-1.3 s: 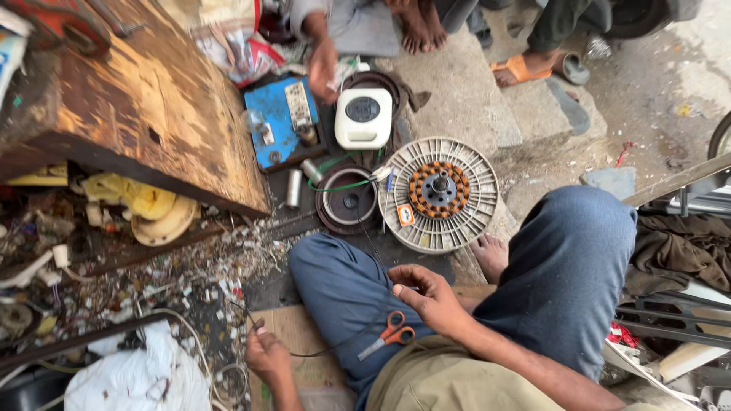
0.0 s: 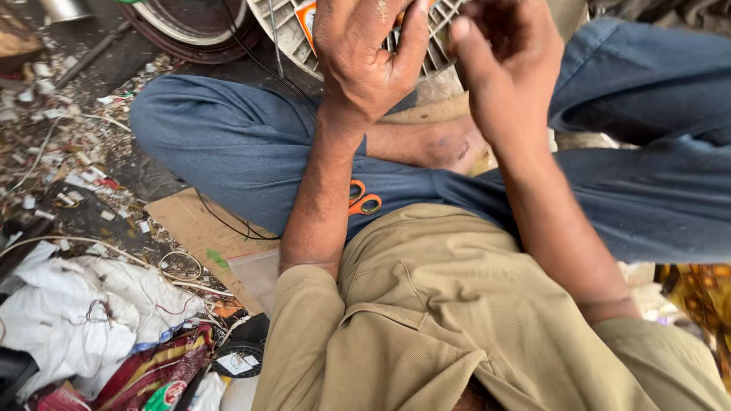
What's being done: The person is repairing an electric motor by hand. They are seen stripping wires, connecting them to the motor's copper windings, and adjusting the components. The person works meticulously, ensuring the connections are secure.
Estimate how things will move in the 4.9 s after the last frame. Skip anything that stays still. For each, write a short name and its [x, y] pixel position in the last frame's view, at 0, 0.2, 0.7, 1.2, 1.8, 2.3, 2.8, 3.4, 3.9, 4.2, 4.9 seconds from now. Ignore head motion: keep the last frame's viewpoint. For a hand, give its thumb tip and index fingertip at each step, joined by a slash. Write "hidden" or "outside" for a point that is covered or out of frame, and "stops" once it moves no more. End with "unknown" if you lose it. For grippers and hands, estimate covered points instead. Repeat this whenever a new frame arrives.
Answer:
motor stator with copper windings: hidden hidden hidden hidden [413, 22] [400, 6] outside outside outside outside outside
left hand: [418, 0]/outside [411, 12]/outside [416, 19]/[415, 5] [440, 23]/outside [443, 23]/[446, 7] [441, 25]/outside [440, 17]/[438, 8] [444, 25]/[441, 5] [447, 22]/[443, 6] [447, 24]/[441, 8] [464, 35]/[482, 13]
right hand: [458, 22]/[474, 7] [456, 10]/[469, 3] outside/[453, 12] [462, 3]/[454, 27] [482, 7]/[474, 28] outside/[463, 22] outside [451, 15]/[456, 22] [462, 14]/[454, 15] [463, 9]/[458, 11] [489, 27]/[484, 23]

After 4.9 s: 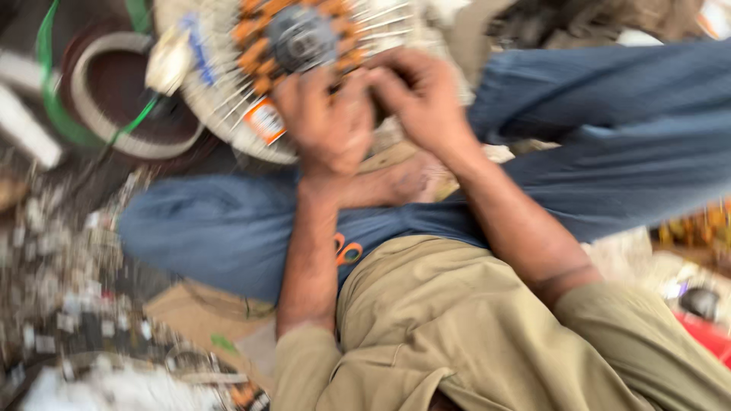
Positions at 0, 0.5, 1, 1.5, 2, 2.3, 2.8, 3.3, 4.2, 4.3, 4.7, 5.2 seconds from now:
motor stator with copper windings: [299, 39] [308, 16] [306, 19] [294, 27] [290, 32] [294, 36] [289, 40] [290, 41] [317, 29] [322, 28] [328, 28] [318, 39]
left hand: [356, 88]/[361, 71] [369, 61]/[368, 57] [362, 59]/[359, 62] [331, 85]/[334, 72] [312, 94]/[309, 75] [321, 108]/[327, 85] [338, 90]/[328, 81] [223, 106]/[198, 90] [337, 55]/[348, 8] [336, 58]/outside [332, 62]/outside [332, 51]/[338, 22]
right hand: [375, 73]/[371, 70] [367, 62]/[368, 58] [365, 65]/[371, 59] [354, 61]/[367, 61] [351, 61]/[352, 28] [352, 61]/[354, 53] [350, 66]/[353, 55] [468, 102]/[480, 74] [560, 171]/[563, 112] [565, 172]/[569, 116] [580, 187]/[574, 133] [578, 187]/[582, 131]

